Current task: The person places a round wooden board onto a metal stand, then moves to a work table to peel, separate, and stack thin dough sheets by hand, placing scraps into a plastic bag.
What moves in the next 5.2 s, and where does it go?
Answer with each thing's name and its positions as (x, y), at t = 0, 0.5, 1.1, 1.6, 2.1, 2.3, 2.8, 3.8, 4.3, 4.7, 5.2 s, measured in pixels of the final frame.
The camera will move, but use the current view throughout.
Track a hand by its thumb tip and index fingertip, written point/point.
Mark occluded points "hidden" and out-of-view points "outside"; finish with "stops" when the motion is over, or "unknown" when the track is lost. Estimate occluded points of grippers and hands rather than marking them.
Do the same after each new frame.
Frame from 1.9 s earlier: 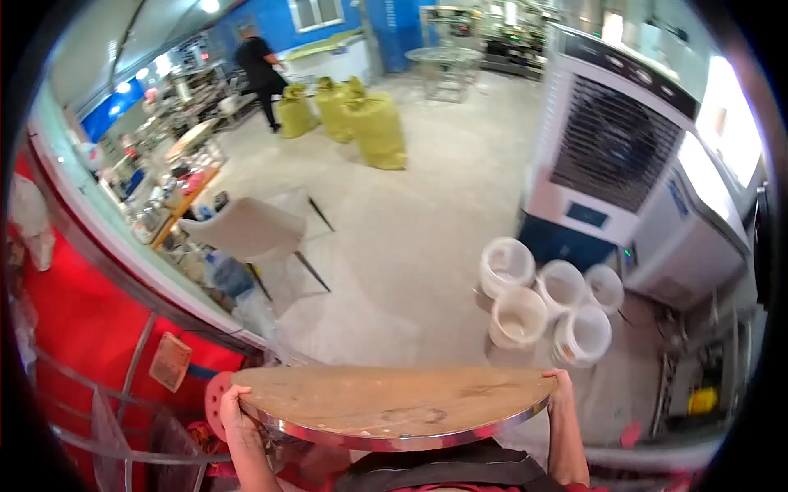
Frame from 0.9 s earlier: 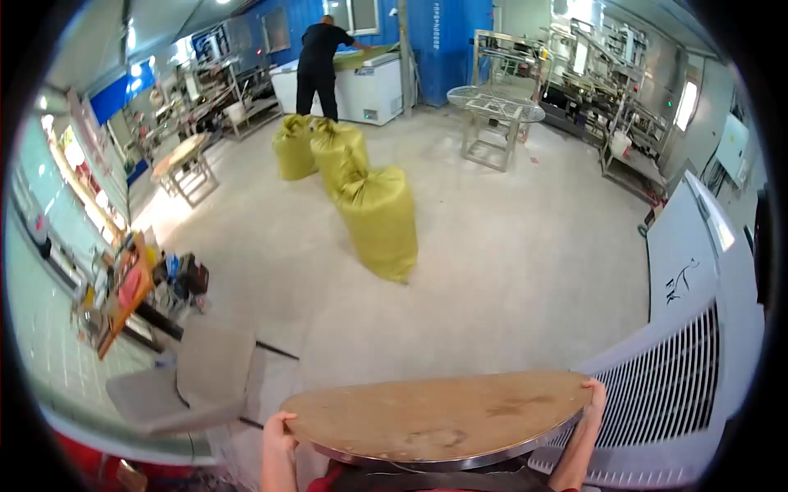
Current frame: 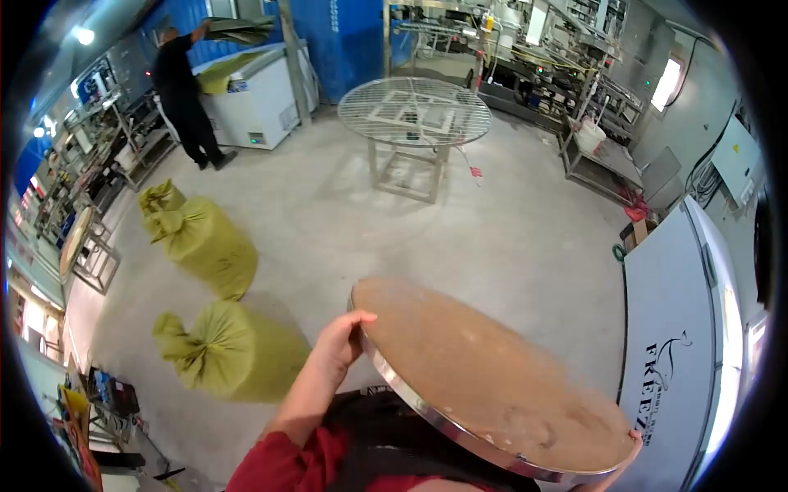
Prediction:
round wooden board: (486, 375) (459, 136) (425, 96) (420, 110) (411, 111) (411, 111) (411, 111) hidden hidden hidden hidden
left hand: (371, 316)/(377, 307) (376, 108)/(373, 107) (373, 85)/(369, 86) (372, 124)/(371, 130) (405, 204)/(404, 210) (450, 253)/(447, 260) (497, 355)/(496, 356) unknown
right hand: (623, 432)/(615, 422) (575, 152)/(569, 151) (498, 85)/(494, 85) (478, 112)/(477, 115) (473, 112)/(476, 111) (429, 102)/(431, 102) (373, 212)/(371, 211) outside unknown

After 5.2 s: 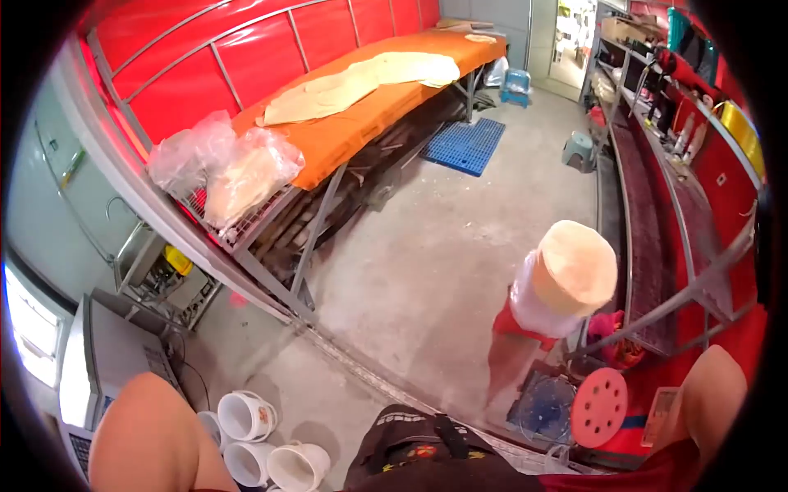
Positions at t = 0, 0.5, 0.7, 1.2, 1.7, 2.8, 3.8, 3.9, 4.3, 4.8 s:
stack of round dough sheets: hidden hidden hidden (402, 68) (402, 68) (403, 62) (415, 29) (414, 27) (429, 58) (423, 52)
right hand: (482, 473)/(455, 409) (490, 107)/(484, 91) (506, 75)/(506, 62) (472, 74)/(473, 72) (426, 66)/(426, 66) (415, 68)/(411, 67) (420, 20)/(419, 21) (426, 23)/(424, 24) (443, 62)/(437, 60) (433, 44)/(431, 45)

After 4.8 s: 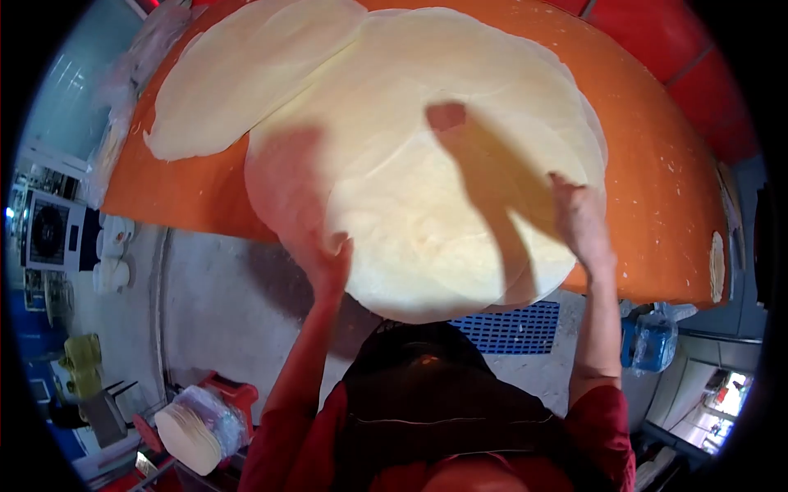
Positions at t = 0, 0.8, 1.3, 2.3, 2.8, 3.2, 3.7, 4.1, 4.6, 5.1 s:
stack of round dough sheets: (492, 160) (433, 217) (507, 67) (346, 151) (323, 146) (328, 154) (495, 8) (503, 204) (497, 216) (546, 163)
left hand: (346, 233)/(330, 224) (350, 258)/(382, 251) (309, 159)/(312, 160) (280, 221)/(282, 222) (270, 219)/(274, 226) (259, 192)/(268, 188) (416, 235)/(413, 238) (415, 237)/(437, 246) (417, 259)/(403, 237) (330, 263)/(336, 261)
right hand: (557, 194)/(551, 183) (420, 305)/(421, 287) outside (363, 196)/(363, 179) (335, 209)/(327, 200) (317, 203)/(329, 186) (599, 80)/(566, 43) (488, 279)/(486, 263) (482, 279)/(480, 262) (688, 162)/(675, 139)

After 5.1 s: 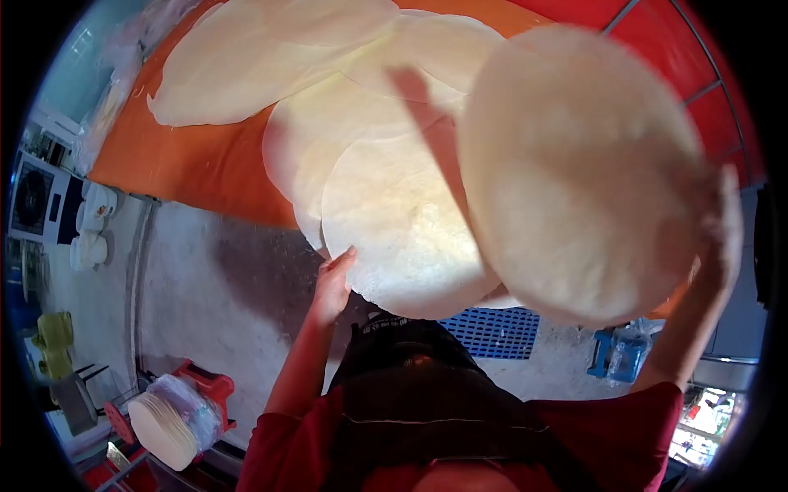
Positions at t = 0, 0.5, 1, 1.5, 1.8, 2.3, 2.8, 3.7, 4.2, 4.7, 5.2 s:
stack of round dough sheets: (581, 175) (426, 196) (414, 214) (579, 202) (687, 219) (643, 250) (641, 244) (647, 240) (644, 241) (646, 238) (638, 230)
left hand: (352, 250)/(357, 250) (335, 251)/(371, 240) (328, 239)/(370, 224) (375, 214)/(397, 212) (591, 190)/(591, 190) (619, 231)/(612, 223) (618, 211)/(613, 194) (632, 252)/(628, 227) (629, 246)/(621, 225) (629, 230)/(627, 213) (597, 213)/(597, 203)
right hand: (695, 188)/(684, 169) (430, 279)/(429, 275) (404, 303)/(400, 274) (599, 218)/(599, 195) (736, 231)/(739, 208) (662, 271)/(657, 274) (655, 279)/(652, 273) (659, 242)/(662, 235) (664, 230)/(658, 230) (662, 237)/(659, 238) (653, 183)/(649, 178)

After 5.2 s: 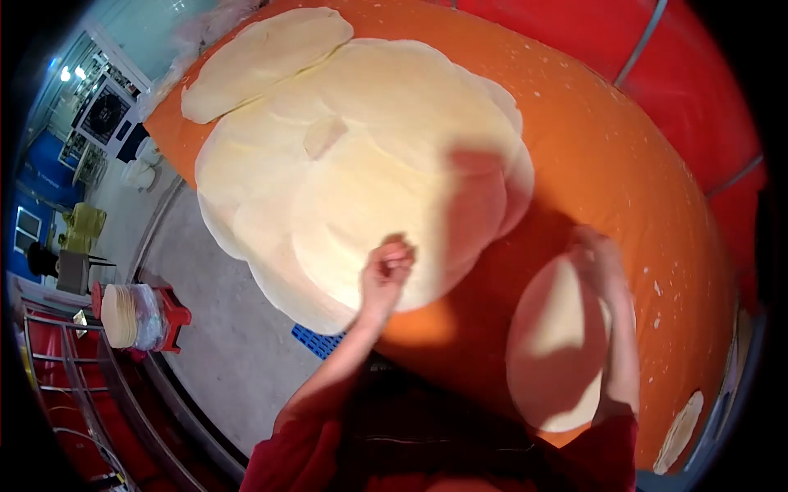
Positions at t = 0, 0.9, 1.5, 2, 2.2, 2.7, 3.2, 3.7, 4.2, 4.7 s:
stack of round dough sheets: hidden (429, 112) (414, 120) (398, 181) (383, 185) (361, 199) (354, 220) (275, 231) (262, 240) (258, 155)
left hand: (407, 262)/(401, 245) (391, 159)/(393, 155) (345, 189)/(334, 173) (328, 230)/(339, 229) (336, 237)/(353, 224) (293, 238)/(293, 228) (295, 244)/(307, 234) (244, 253)/(254, 255) (204, 242)/(226, 247) (208, 203)/(214, 206)
right hand: (582, 250)/(577, 241) (453, 154)/(451, 142) (429, 152)/(415, 138) (381, 244)/(375, 230) (364, 253)/(359, 232) (350, 251)/(344, 234) (327, 276)/(326, 256) (263, 294)/(261, 261) (240, 297)/(250, 279) (248, 63)/(272, 52)

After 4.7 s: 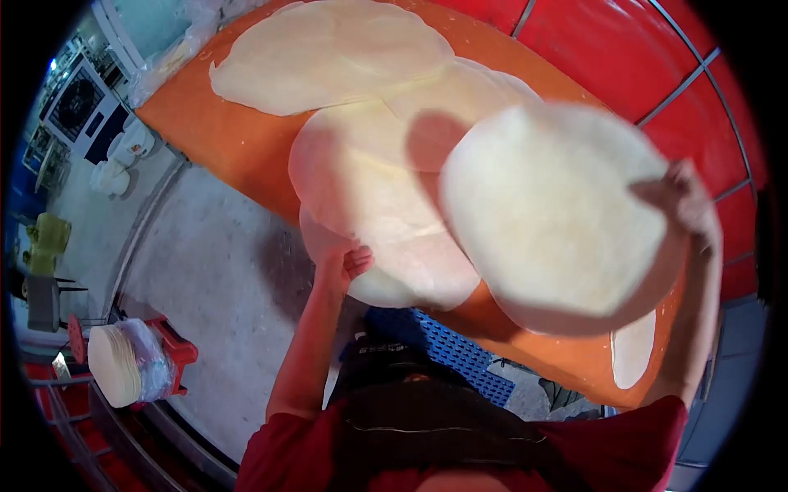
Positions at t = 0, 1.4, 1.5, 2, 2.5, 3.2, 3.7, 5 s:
stack of round dough sheets: (564, 219) (456, 126) (458, 140) (463, 155) (477, 42) (403, 149) (373, 143) (371, 217)
left hand: (352, 240)/(358, 244) (392, 179)/(397, 181) (391, 181)/(397, 182) (384, 152)/(395, 153) (366, 169)/(368, 175) (338, 170)/(335, 169) (309, 169)/(317, 171) (290, 230)/(341, 231)
right hand: (664, 184)/(665, 180) (466, 177)/(461, 161) (469, 199)/(464, 176) (456, 214)/(453, 194) (522, 68)/(508, 59) (390, 196)/(395, 177) (353, 197)/(350, 181) (381, 300)/(374, 271)

